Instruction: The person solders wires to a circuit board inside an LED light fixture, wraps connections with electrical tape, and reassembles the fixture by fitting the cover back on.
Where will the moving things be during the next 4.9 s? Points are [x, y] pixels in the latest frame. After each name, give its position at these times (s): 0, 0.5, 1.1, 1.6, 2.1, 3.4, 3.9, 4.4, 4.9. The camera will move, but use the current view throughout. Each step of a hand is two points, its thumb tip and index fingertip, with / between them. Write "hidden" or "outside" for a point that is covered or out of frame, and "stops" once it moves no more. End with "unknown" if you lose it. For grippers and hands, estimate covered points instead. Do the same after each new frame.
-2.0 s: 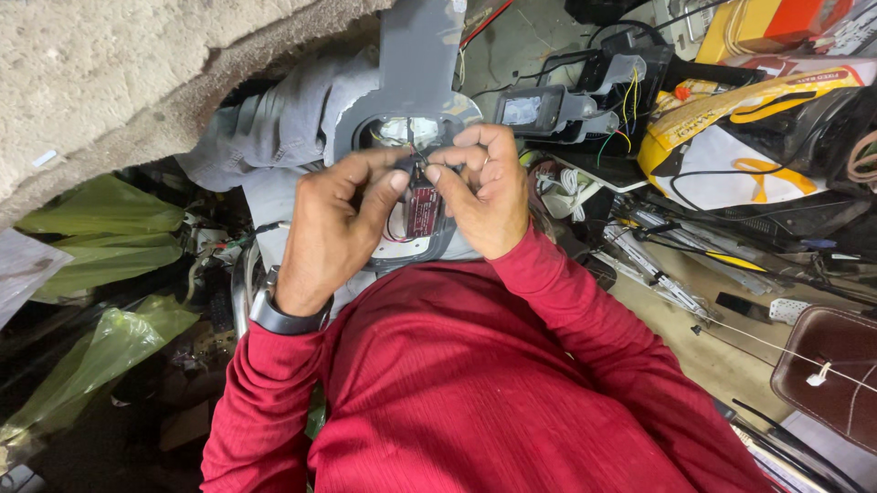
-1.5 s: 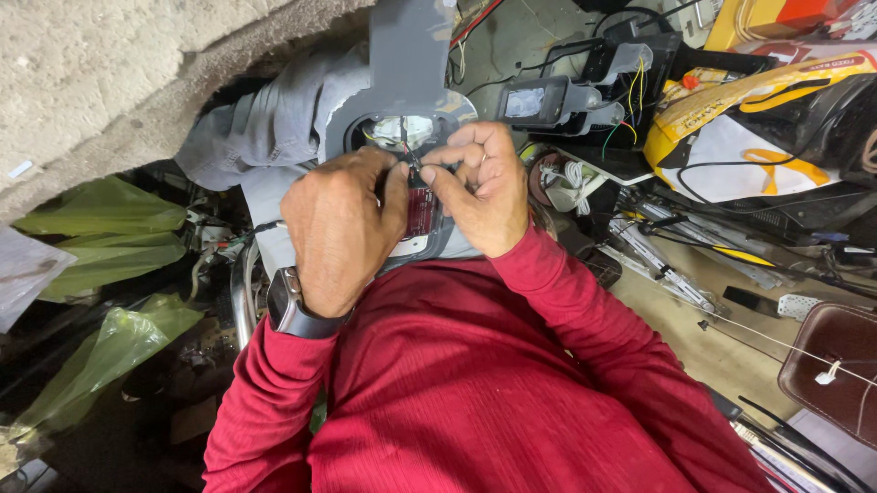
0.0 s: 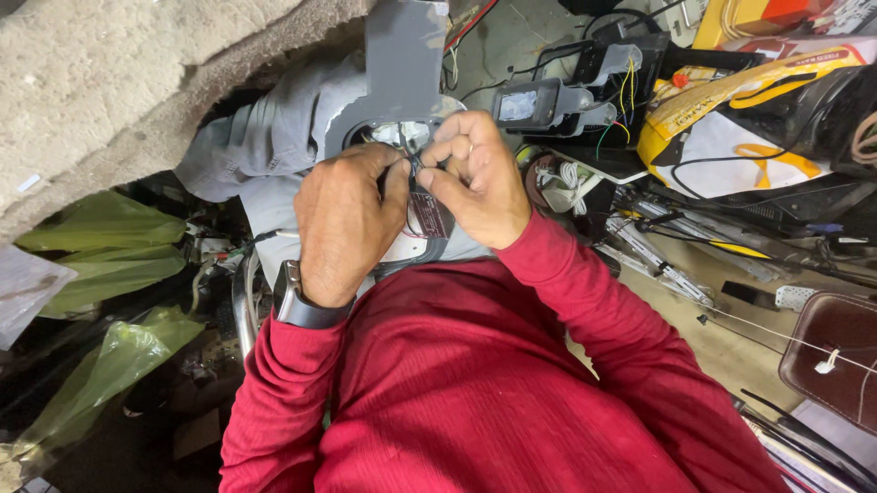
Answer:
grey LED light fixture housing: [397, 131] [397, 134] [403, 132] [427, 125] [437, 121] [411, 121] [422, 125] [419, 130] [416, 135]
LED driver module with red label and wires: [426, 214] [423, 217] [419, 221] [424, 209] [433, 211] [426, 195] [439, 203] stops
strip of black electrical tape: [414, 164] [411, 159] [415, 157] [433, 160] [441, 152] [472, 160] [483, 143] [476, 161] [476, 164]
left hand: [404, 164]/[401, 163] [406, 166]/[400, 166] [408, 168]/[402, 158] [416, 165]/[401, 131] [428, 141]/[410, 121] [433, 190]/[399, 157] [429, 188]/[407, 142] [425, 167]/[388, 120] [422, 170]/[389, 140]
right hand: [427, 174]/[441, 133] [427, 161]/[415, 153] [424, 163]/[430, 150] [450, 159]/[455, 151] [450, 155]/[460, 145] [512, 158]/[519, 150] [550, 145]/[551, 142] [537, 162]/[538, 170] [537, 153]/[539, 155]

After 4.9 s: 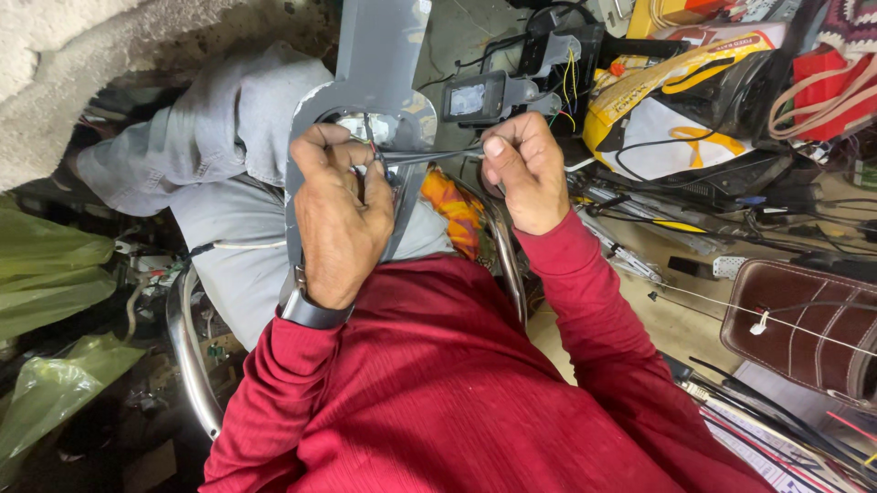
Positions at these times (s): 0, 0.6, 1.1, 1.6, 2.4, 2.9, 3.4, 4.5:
grey LED light fixture housing: [366, 126] [373, 121] [369, 122] [377, 125] [388, 126] [377, 122] [382, 122] [367, 128]
strip of black electrical tape: [432, 155] [427, 135] [396, 142] [396, 143] [401, 153] [390, 144] [393, 152] [331, 152]
left hand: [375, 164]/[337, 133] [383, 166]/[359, 128] [395, 210]/[354, 135] [364, 201]/[353, 163] [382, 162]/[356, 111] [401, 179]/[387, 124] [384, 179]/[353, 126] [350, 179]/[340, 173]
right hand: [494, 141]/[496, 143] [509, 138]/[539, 120] [402, 152]/[423, 130] [401, 143]/[419, 115] [425, 157]/[429, 126] [402, 169]/[412, 138] [410, 160]/[430, 134] [406, 170]/[432, 149]

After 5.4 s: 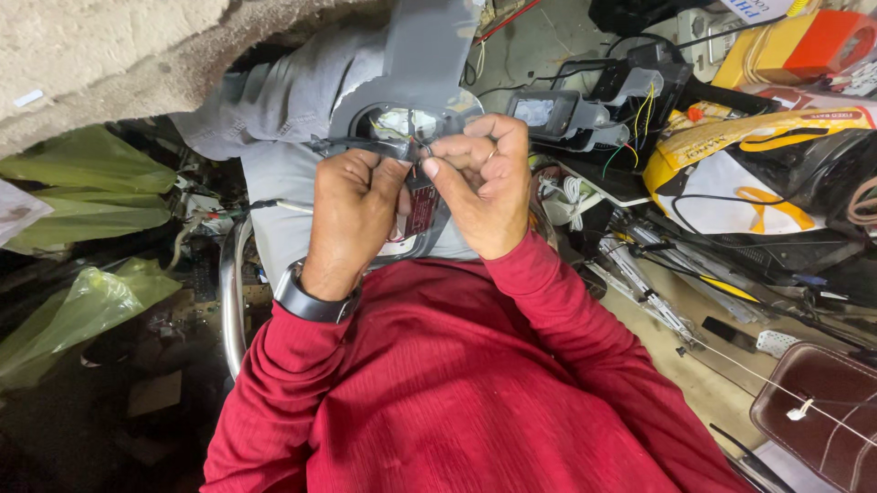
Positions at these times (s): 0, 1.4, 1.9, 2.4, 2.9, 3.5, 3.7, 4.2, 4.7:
strip of black electrical tape: [367, 148] [428, 161] [442, 155] [449, 161] [431, 151] [435, 168] [436, 184] [421, 166] [430, 164]
left hand: [400, 156]/[405, 196] [418, 162]/[401, 165] [409, 151]/[412, 136] [421, 147]/[413, 144] [410, 155]/[392, 143] [433, 193]/[409, 182] [452, 214]/[422, 199] [402, 180]/[391, 163] [413, 179]/[414, 157]
right hand: [434, 167]/[472, 131] [433, 198]/[467, 139] [435, 168]/[460, 131] [457, 176]/[473, 152] [457, 141]/[452, 130] [454, 162]/[452, 162] [452, 188]/[445, 198] [451, 174]/[455, 167] [440, 177]/[443, 164]

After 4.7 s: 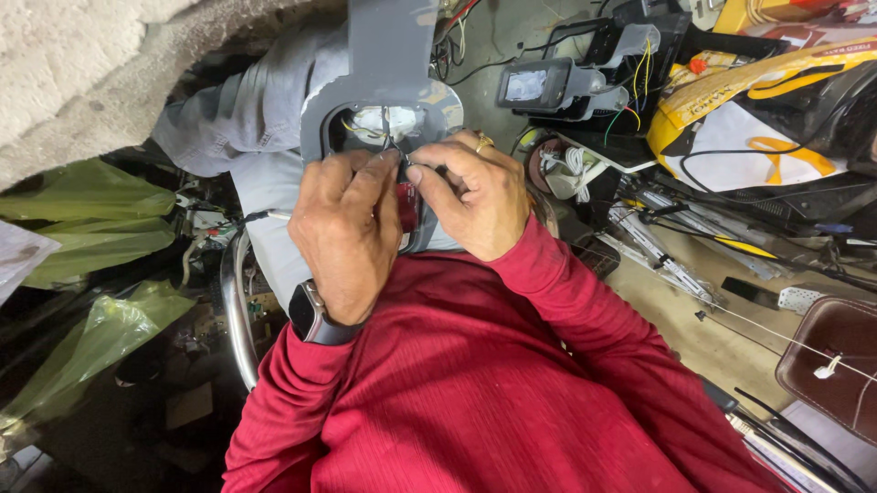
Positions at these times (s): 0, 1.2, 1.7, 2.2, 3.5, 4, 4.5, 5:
grey LED light fixture housing: [382, 126] [387, 122] [387, 120] [395, 126] [404, 126] [408, 123] stops
LED driver module with red label and wires: [407, 207] [405, 200] [407, 202] [415, 199] [432, 202] [431, 186] stops
strip of black electrical tape: [404, 159] [391, 155] [400, 145] [409, 153] [422, 161] [431, 169] [430, 156] [431, 147]
left hand: [387, 176]/[384, 153] [377, 155]/[373, 143] [389, 159]/[395, 145] [391, 166]/[384, 110] [410, 171]/[403, 169] [452, 207]/[433, 206] [409, 147]/[388, 103] [425, 151]/[396, 125]
right hand: [417, 171]/[419, 157] [515, 138]/[524, 87] [413, 154]/[425, 110] [438, 148]/[459, 127] [438, 169]/[453, 131] [424, 175]/[436, 153] [443, 171]/[454, 164] [448, 139]/[471, 140]

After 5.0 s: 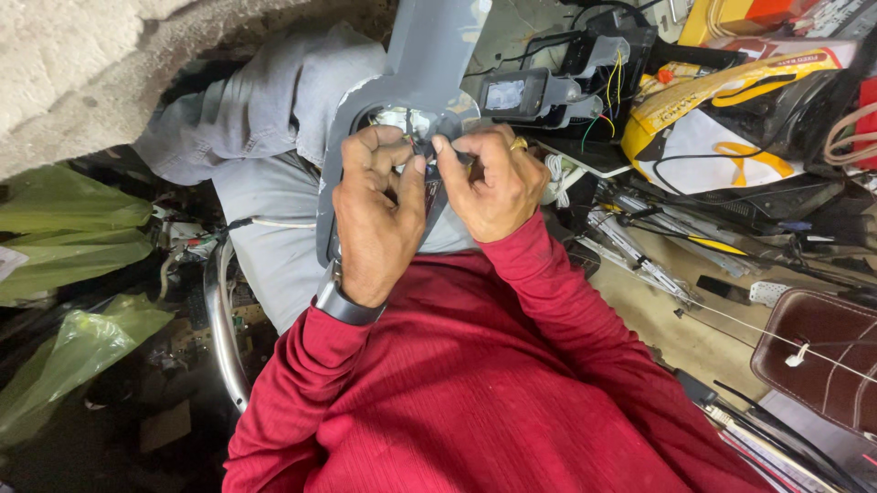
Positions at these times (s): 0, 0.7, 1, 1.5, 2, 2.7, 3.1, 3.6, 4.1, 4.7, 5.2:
grey LED light fixture housing: [403, 126] [415, 131] [409, 126] [423, 125] [421, 121] [424, 122] [424, 124] [429, 126] [429, 124] [420, 127] [418, 119]
strip of black electrical tape: [426, 155] [435, 165] [423, 151] [439, 152] [434, 158] [444, 154] [447, 151] [437, 152] [447, 156] [439, 148] [431, 138]
left hand: [421, 159]/[392, 133] [421, 152]/[408, 141] [412, 194]/[401, 138] [416, 167]/[406, 110] [400, 202]/[409, 179] [428, 152]/[405, 112] [430, 154]/[408, 132] [419, 160]/[413, 128] [416, 167]/[434, 135] [423, 163]/[409, 116] [429, 155]/[406, 103]
right hand: [442, 147]/[466, 149] [445, 177]/[443, 156] [430, 168]/[440, 142] [458, 153]/[481, 141] [429, 189]/[441, 156] [461, 156]/[467, 150] [460, 148]/[486, 144] [453, 161]/[474, 140] [437, 174]/[449, 138] [448, 137]/[452, 140] [454, 145]/[438, 145]

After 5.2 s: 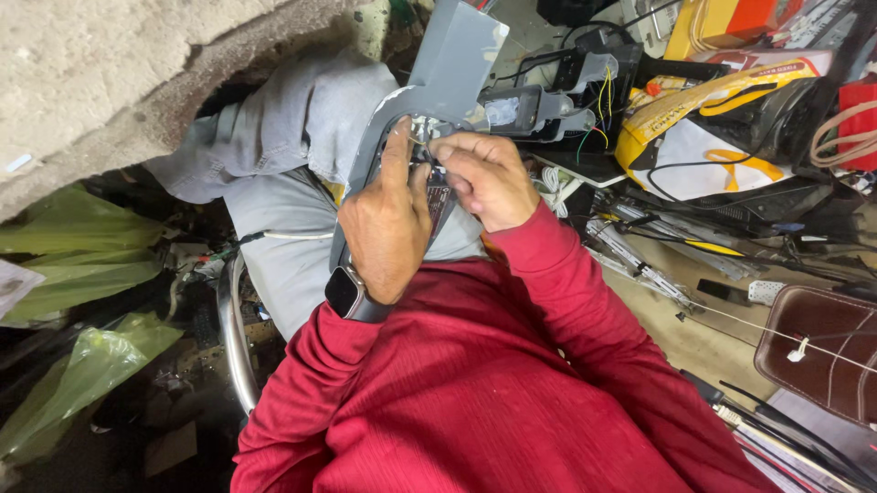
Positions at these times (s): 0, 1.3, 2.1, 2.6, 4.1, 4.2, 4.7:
grey LED light fixture housing: [412, 136] [376, 151] [397, 146] [419, 140] [388, 159] stops
LED driver module with red label and wires: [437, 203] hidden hidden [428, 206] [402, 184] [395, 183] [391, 167]
left hand: [425, 169]/[401, 120] [383, 179]/[362, 150] [408, 181]/[396, 133] [409, 186]/[396, 160] [354, 227]/[353, 219] [358, 228]/[358, 219] [358, 175]/[320, 121]
right hand: [449, 158]/[434, 159] [408, 150]/[398, 154] [428, 150]/[436, 163] [431, 152]/[436, 159] [422, 188]/[406, 156] [420, 187]/[386, 162] [418, 194]/[471, 147]

